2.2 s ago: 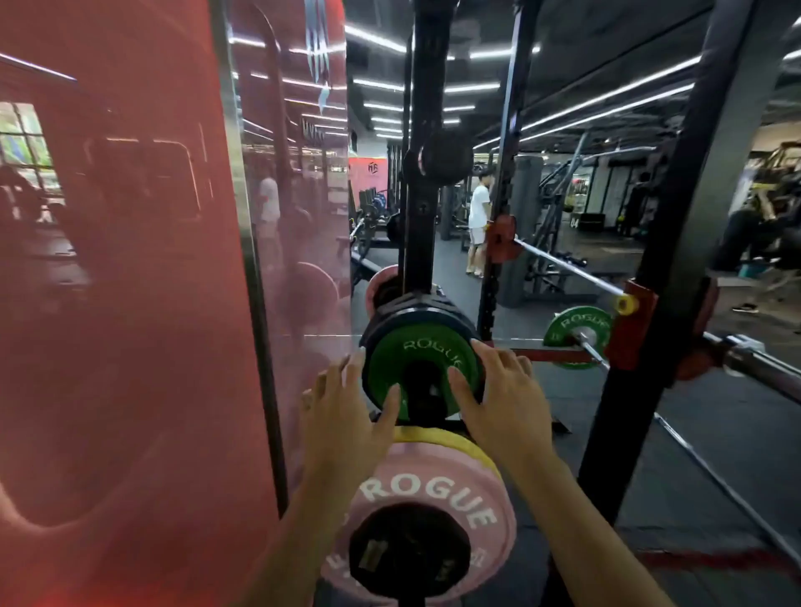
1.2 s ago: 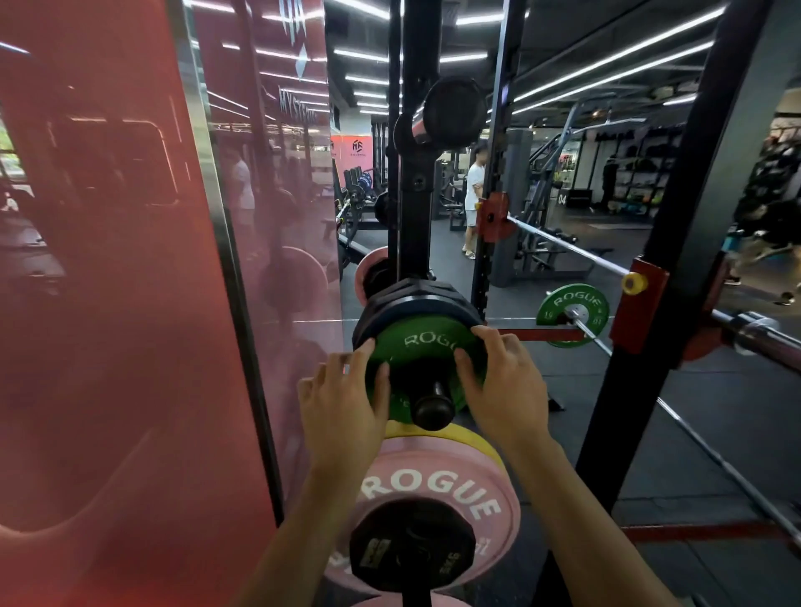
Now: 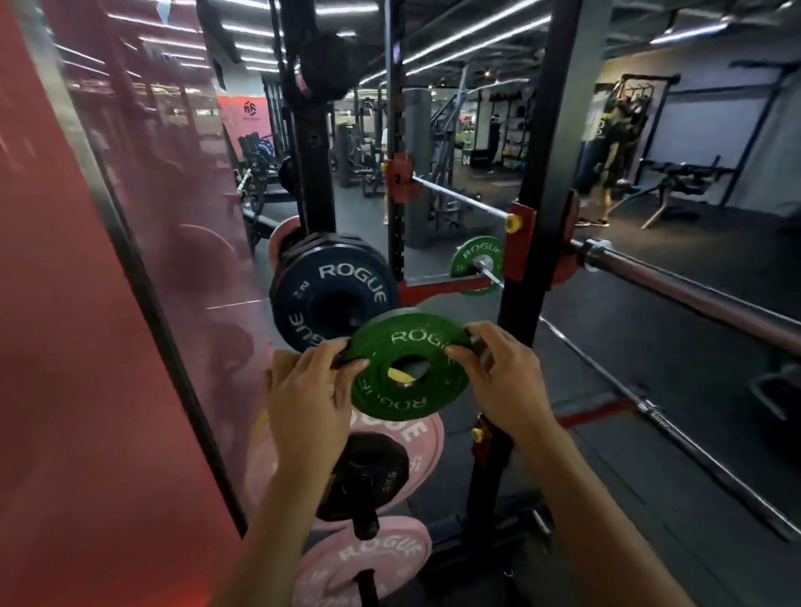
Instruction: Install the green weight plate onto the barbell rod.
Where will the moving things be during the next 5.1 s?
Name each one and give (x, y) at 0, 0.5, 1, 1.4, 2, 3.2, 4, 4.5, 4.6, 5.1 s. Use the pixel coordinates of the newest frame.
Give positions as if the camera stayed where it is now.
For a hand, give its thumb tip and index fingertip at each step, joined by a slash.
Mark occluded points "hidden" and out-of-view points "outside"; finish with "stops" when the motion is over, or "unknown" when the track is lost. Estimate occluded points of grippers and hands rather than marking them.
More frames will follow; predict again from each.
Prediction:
small green Rogue weight plate: (408, 367) (710, 391) outside outside outside (686, 288) (602, 256) stops
left hand: (358, 361)/(346, 350) (658, 368)/(630, 349) outside outside outside/(799, 344) (688, 287)/(635, 278) (595, 255)/(564, 243) (622, 266)/(591, 252) (636, 272)/(601, 260) (779, 346)/(716, 339)
right hand: (449, 345)/(459, 338) (777, 379)/(782, 373) outside outside outside (708, 284)/(700, 266) (618, 254)/(621, 247) (669, 257)/(668, 240) (689, 263)/(686, 244) outside/(790, 298)

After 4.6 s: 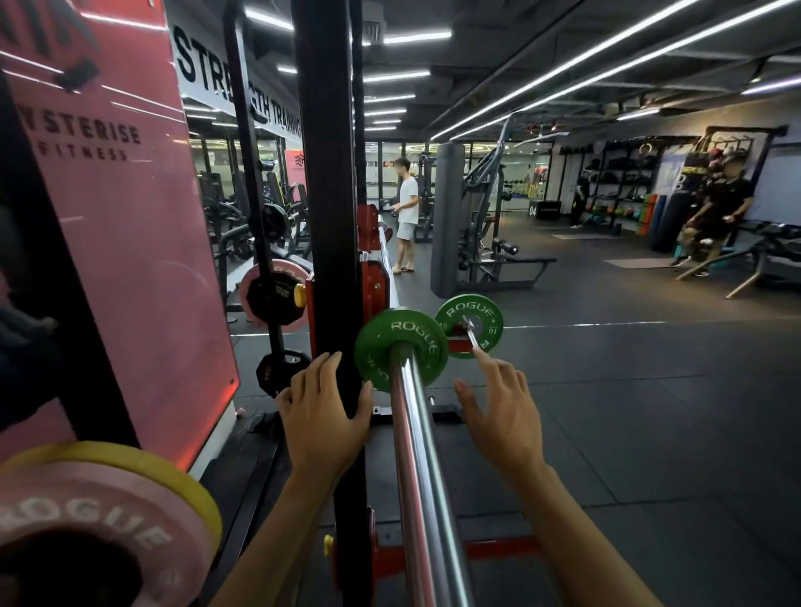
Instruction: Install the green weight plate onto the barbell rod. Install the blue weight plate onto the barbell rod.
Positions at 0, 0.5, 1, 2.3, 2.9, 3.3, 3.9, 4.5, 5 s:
left hand: (365, 384)/(336, 358) (393, 583)/(345, 531) outside unknown
right hand: (459, 379)/(478, 349) (515, 540)/(530, 477) outside outside outside outside outside outside outside

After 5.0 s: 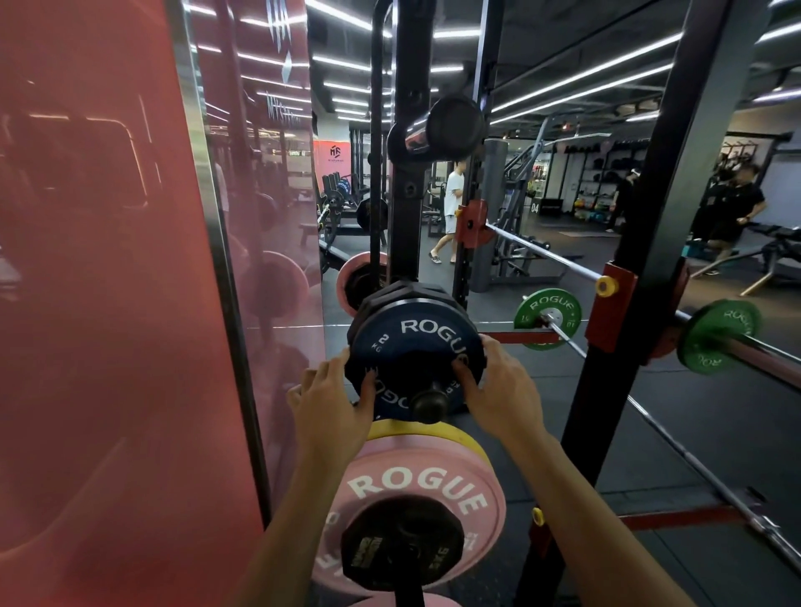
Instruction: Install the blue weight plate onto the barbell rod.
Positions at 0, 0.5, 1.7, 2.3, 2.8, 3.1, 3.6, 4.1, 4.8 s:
blue Rogue weight plate: (416, 360) (426, 392) outside outside outside outside outside outside (716, 365)
left hand: (372, 373)/(351, 350) (365, 389)/(352, 380) outside outside outside outside outside outside (782, 360)/(708, 337)
right hand: (457, 359)/(476, 336) (475, 375)/(491, 365) outside outside outside outside outside outside outside

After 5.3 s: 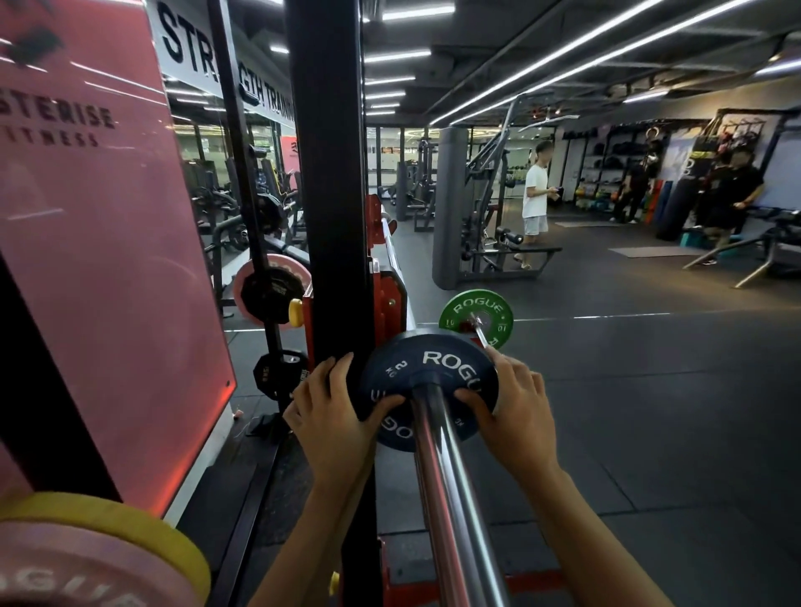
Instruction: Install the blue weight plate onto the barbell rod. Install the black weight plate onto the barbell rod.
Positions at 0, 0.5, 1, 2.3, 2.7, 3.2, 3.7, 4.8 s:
left hand: (398, 391)/(346, 360) (386, 422)/(339, 389) outside/(378, 555) unknown
right hand: (458, 388)/(491, 350) (491, 402)/(517, 369) outside/(625, 539) unknown

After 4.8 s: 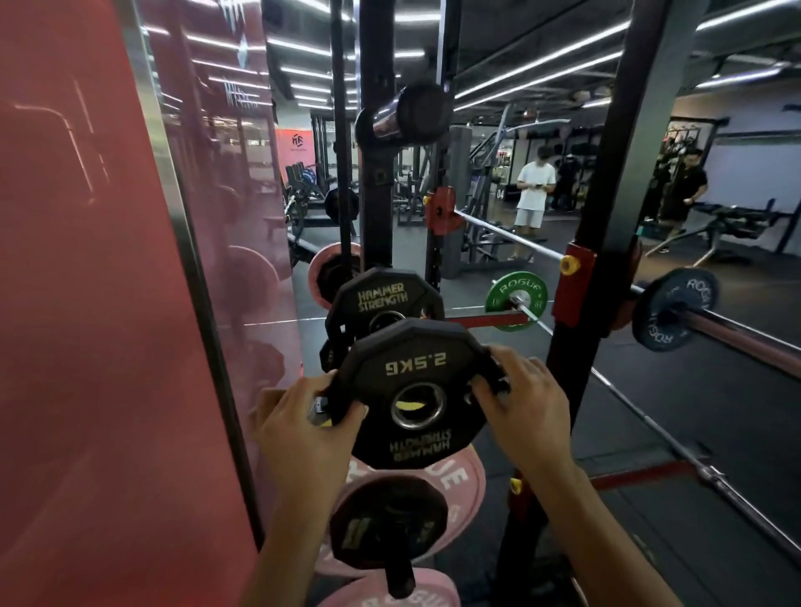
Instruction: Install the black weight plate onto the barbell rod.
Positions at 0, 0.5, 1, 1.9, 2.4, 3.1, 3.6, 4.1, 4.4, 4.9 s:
black 2.5 kg Hammer Strength weight plate: (417, 397) (640, 532) outside outside outside outside (760, 371) (674, 325) (660, 320) (675, 314)
left hand: (360, 409)/(337, 382) (612, 551)/(561, 498) outside outside outside outside outside/(758, 343) (718, 318)/(657, 302) (699, 307)/(645, 292) (724, 326)/(667, 313)
right hand: (477, 378)/(486, 352) outside outside outside outside outside outside (744, 311)/(753, 290) (724, 302)/(729, 286) (771, 313)/(773, 294)

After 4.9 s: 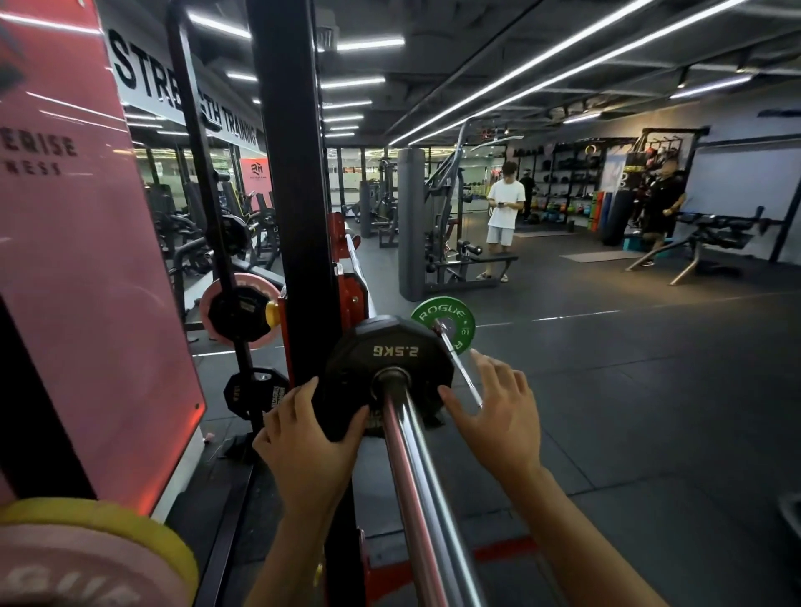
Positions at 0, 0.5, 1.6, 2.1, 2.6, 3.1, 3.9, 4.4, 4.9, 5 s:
left hand: (365, 408)/(316, 386) (390, 576)/(319, 511) unknown
right hand: (444, 385)/(476, 353) (519, 527)/(547, 451) unknown

